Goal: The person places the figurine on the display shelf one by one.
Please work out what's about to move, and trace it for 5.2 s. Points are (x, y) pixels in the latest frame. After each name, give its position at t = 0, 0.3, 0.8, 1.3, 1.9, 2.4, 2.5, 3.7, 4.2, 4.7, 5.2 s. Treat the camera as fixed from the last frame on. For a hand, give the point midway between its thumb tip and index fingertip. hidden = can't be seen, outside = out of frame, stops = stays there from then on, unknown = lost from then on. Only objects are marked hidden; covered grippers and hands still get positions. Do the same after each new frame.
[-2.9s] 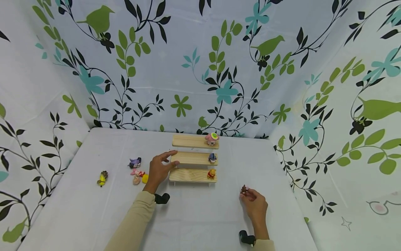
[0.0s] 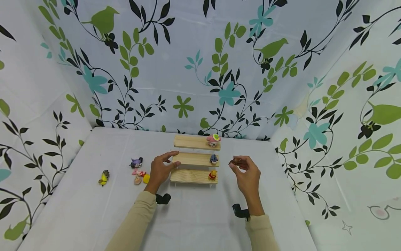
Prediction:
brown animal figurine: (235, 162) (233, 155) (227, 148) (223, 142) (213, 136) (205, 134) (205, 134) (200, 139) stops
right hand: (229, 160) (227, 154) (222, 147) (216, 142) (208, 135) (201, 134) (201, 134) (196, 139) (195, 139) (195, 139) (205, 132)

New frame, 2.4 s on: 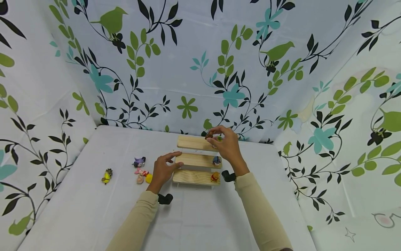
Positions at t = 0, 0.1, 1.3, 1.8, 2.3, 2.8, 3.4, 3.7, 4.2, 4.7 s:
brown animal figurine: (209, 135) (209, 135) (204, 140) stops
right hand: (205, 135) (205, 135) (200, 140) (198, 140) (199, 140) (209, 133) (223, 143) (222, 145) (217, 147) (217, 148)

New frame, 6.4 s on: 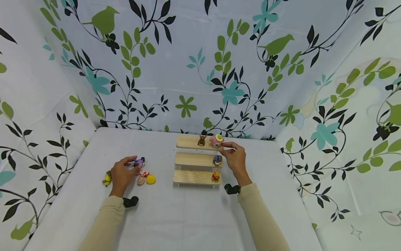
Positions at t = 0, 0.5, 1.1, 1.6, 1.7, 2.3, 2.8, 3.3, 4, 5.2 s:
purple figurine: (139, 162) (139, 162) (141, 158) (150, 153) (153, 152) (174, 153) (190, 156) (199, 157) (201, 160) (201, 159)
left hand: (136, 161) (137, 162) (142, 157) (151, 153) (153, 152) (174, 154) (189, 156) (197, 158) (200, 159) (173, 159)

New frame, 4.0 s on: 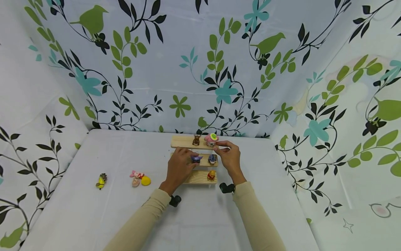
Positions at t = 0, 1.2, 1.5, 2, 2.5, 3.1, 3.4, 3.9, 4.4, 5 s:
pink piglet figurine: (137, 175) (137, 175) (137, 175) (137, 175) (136, 175) (136, 174) (139, 172) (146, 172) (148, 168) (161, 168)
left hand: (195, 159) (168, 160) (153, 162) (136, 169) (131, 172) (134, 171) (137, 170) (144, 169) (147, 166) (161, 166)

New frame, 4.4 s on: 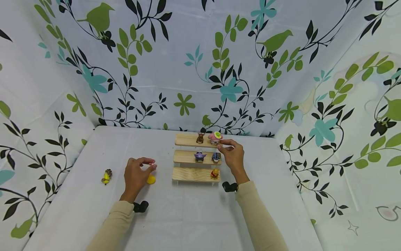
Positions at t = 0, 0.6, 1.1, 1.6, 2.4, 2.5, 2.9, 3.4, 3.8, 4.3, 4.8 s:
pink piglet figurine: (153, 165) (166, 165) (179, 168) (191, 173) (198, 173) stops
left hand: (152, 163) (165, 163) (180, 167) (191, 171) (198, 171) (198, 171) (197, 170) (196, 170) (187, 169) (167, 168) (146, 169)

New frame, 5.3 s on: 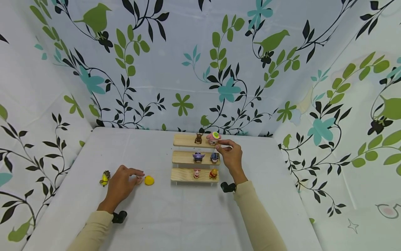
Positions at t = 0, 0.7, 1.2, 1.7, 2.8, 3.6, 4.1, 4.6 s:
small peach figurine: (139, 180) (137, 182) (137, 184) (141, 174) (168, 152) (180, 139) stops
left hand: (139, 177) (137, 179) (136, 182) (139, 173) (167, 152) (179, 137) stops

